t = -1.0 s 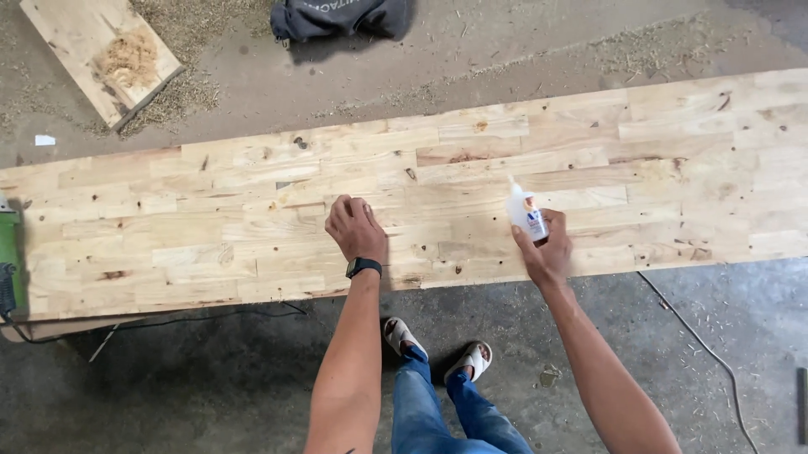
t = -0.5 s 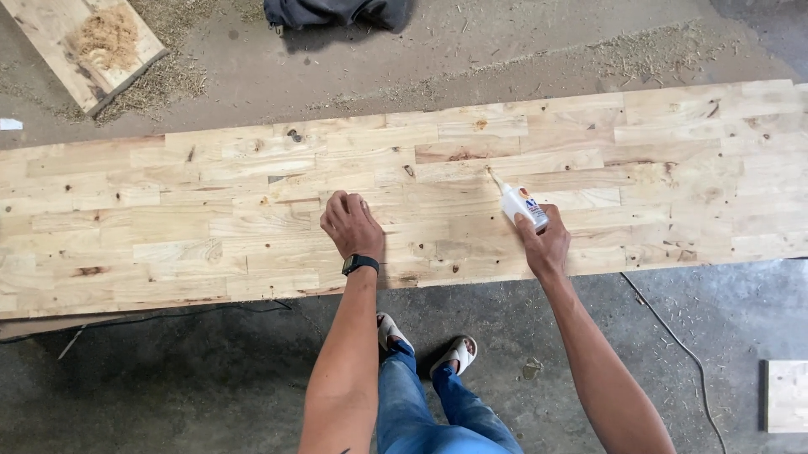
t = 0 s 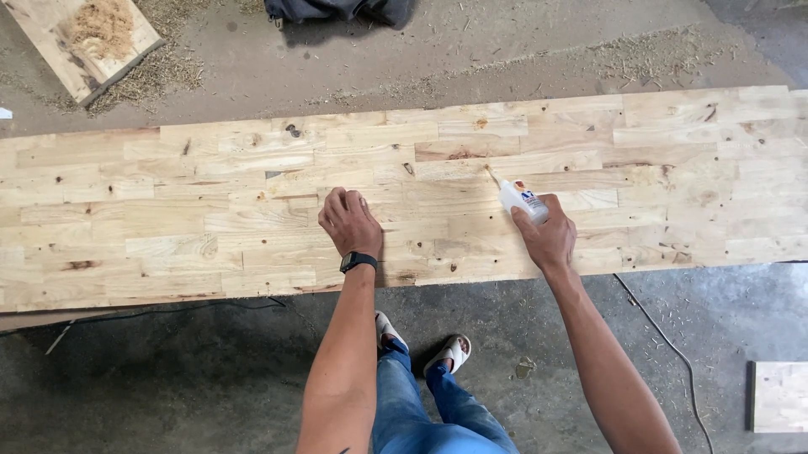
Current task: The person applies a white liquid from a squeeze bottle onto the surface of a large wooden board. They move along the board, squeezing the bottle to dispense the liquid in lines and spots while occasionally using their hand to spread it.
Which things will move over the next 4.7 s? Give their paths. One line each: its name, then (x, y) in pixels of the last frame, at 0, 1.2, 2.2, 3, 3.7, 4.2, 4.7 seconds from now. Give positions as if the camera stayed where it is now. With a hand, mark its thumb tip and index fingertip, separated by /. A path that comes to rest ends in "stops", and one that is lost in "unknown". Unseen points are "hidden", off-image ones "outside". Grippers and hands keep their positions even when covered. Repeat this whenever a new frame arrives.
white squeeze glue bottle: (523, 202) (598, 232) (598, 230) (597, 230) (609, 233) stops
left hand: (362, 200)/(359, 203) (487, 214)/(477, 215) (483, 218)/(488, 215) (482, 236)/(482, 208) (136, 71)/(141, 80) (119, 54)/(122, 61) (481, 221)/(472, 222)
right hand: (515, 210)/(534, 205) (562, 236)/(601, 222) stops

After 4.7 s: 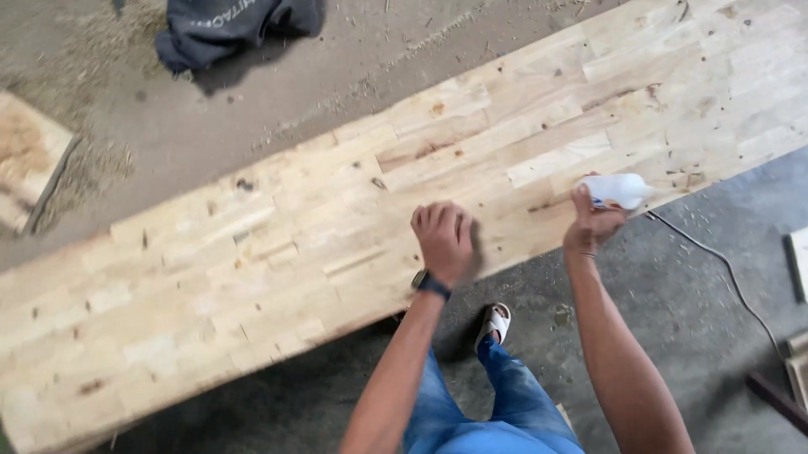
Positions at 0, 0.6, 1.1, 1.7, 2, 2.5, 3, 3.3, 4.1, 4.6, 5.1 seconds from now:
white squeeze glue bottle: (615, 192) (599, 189) (597, 185) (598, 185) (600, 184) (609, 184) (569, 175) (567, 186) stops
left hand: (468, 216)/(459, 220) (473, 205)/(464, 209) (470, 198)/(462, 201) (472, 189)/(461, 198) (480, 207)/(468, 206) (490, 264)/(483, 229) (492, 294)/(492, 288) (508, 321)/(501, 317) (464, 292)/(457, 282) (342, 264)/(317, 258) (345, 265)/(318, 260)
right hand: (581, 184)/(613, 183) (561, 185)/(614, 178) (559, 183)/(613, 175) (563, 183)/(613, 174) (565, 183)/(612, 175) (568, 175)/(613, 175) (537, 178)/(601, 165) (551, 233)/(619, 206) (460, 390)/(427, 360) (472, 237)/(491, 194) (467, 219)/(481, 185)

